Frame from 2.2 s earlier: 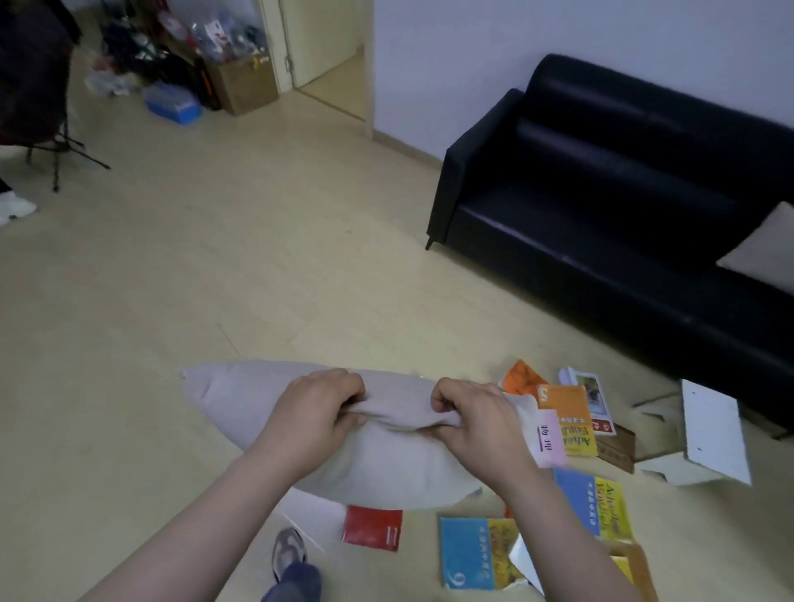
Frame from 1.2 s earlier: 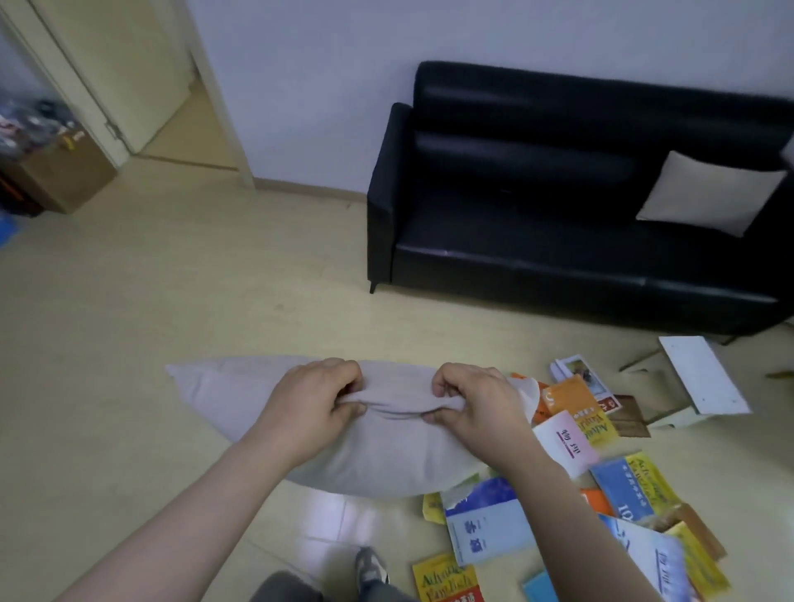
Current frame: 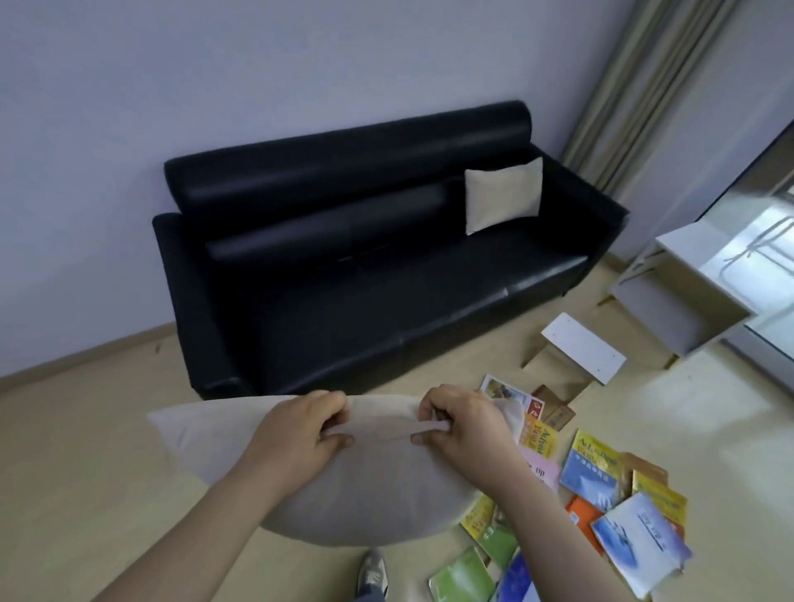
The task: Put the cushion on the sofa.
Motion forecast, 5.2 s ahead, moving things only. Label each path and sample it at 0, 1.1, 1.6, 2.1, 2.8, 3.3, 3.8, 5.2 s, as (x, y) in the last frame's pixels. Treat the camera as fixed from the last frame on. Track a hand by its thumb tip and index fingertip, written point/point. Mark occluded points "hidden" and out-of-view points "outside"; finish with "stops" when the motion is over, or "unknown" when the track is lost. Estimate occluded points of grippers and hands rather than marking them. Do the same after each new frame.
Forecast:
large beige cushion: (354, 468) (395, 265) (421, 235) (415, 223) (418, 215) (415, 213) (416, 215) (420, 209)
left hand: (355, 433)/(334, 431) (412, 198)/(405, 188) (439, 173)/(439, 162) (430, 160)/(426, 155) (424, 156)/(427, 151) (421, 156)/(421, 156) (421, 157)/(422, 159) (441, 114)/(439, 113)
right hand: (413, 435)/(431, 430) (444, 206)/(454, 193) (471, 167)/(475, 159) (455, 157)/(457, 153) (449, 150)/(450, 148) (443, 150)/(442, 150) (446, 151)/(444, 155) (480, 112)/(484, 108)

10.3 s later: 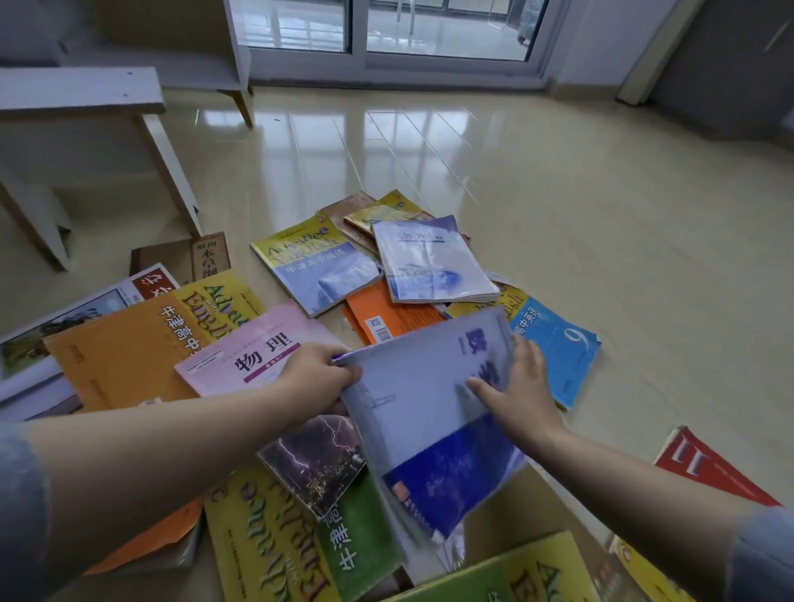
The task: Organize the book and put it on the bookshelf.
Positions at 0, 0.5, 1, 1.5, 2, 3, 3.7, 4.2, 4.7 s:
blue and white math textbook: (434, 422) (363, 356) (294, 395) (303, 421) stops
physics textbook with satellite cover: (432, 261) (432, 261) (432, 261) (432, 261) (437, 262) (389, 338) (351, 400) (298, 413) (307, 416)
left hand: (359, 369)/(366, 367) (291, 403)/(289, 404) (249, 440)/(243, 442) (281, 400)/(276, 380) (315, 413)/(298, 367) (343, 310)/(337, 334) (297, 384)/(295, 365) (226, 435)/(228, 431) (228, 431)/(220, 438)
right hand: (462, 377)/(510, 333) (415, 342)/(408, 336) (334, 344)/(337, 340) (370, 332)/(378, 317) (385, 302)/(402, 287) (405, 384)/(393, 383) (407, 372)/(427, 366) (354, 357)/(362, 365) (361, 364)/(371, 372)

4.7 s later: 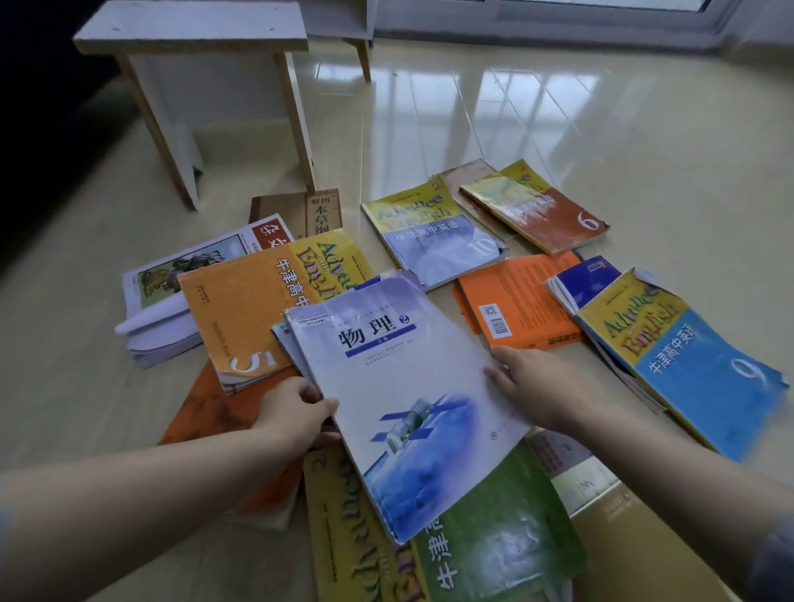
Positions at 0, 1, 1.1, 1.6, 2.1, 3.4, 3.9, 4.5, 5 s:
physics textbook with satellite cover: (403, 397) (411, 388) (412, 390) (312, 411) outside outside outside hidden hidden
left hand: (332, 400)/(324, 405) (346, 392)/(334, 382) (350, 389)/(332, 382) (232, 400)/(215, 383) outside outside outside unknown
right hand: (482, 358)/(489, 368) (462, 360)/(473, 365) (462, 360)/(473, 365) (389, 386)/(399, 376) (130, 510)/(127, 459) (18, 568)/(8, 543) (34, 434)/(45, 416) unknown

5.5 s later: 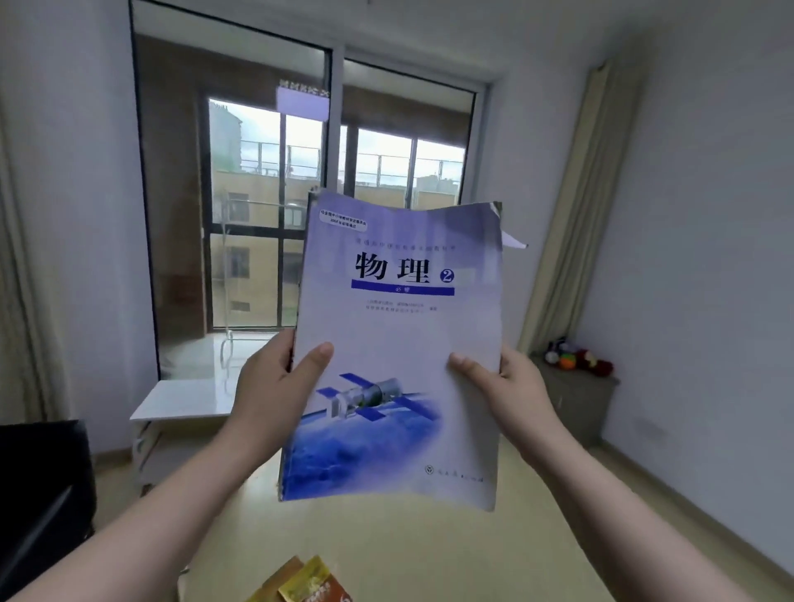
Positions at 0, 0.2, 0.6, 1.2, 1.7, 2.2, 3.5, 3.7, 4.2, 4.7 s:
physics textbook with satellite cover: (395, 350) (508, 328) (560, 299) (551, 276) (488, 266) (413, 259) (245, 282) (222, 288) (183, 355) (182, 448)
left hand: (324, 339)/(326, 337) (444, 317)/(441, 316) (510, 290)/(506, 293) (529, 270)/(520, 274) (475, 264)/(469, 266) (401, 260)/(399, 261) (243, 285)/(243, 286) (222, 293)/(222, 293) (186, 362)/(184, 363) (187, 458)/(188, 462)
right hand: (454, 351)/(453, 343) (564, 332)/(562, 322) (598, 301)/(601, 300) (573, 277)/(572, 276) (502, 265)/(500, 264) (425, 259)/(423, 258) (250, 283)/(250, 282) (226, 289)/(228, 288) (190, 353)/(188, 352) (188, 442)/(184, 441)

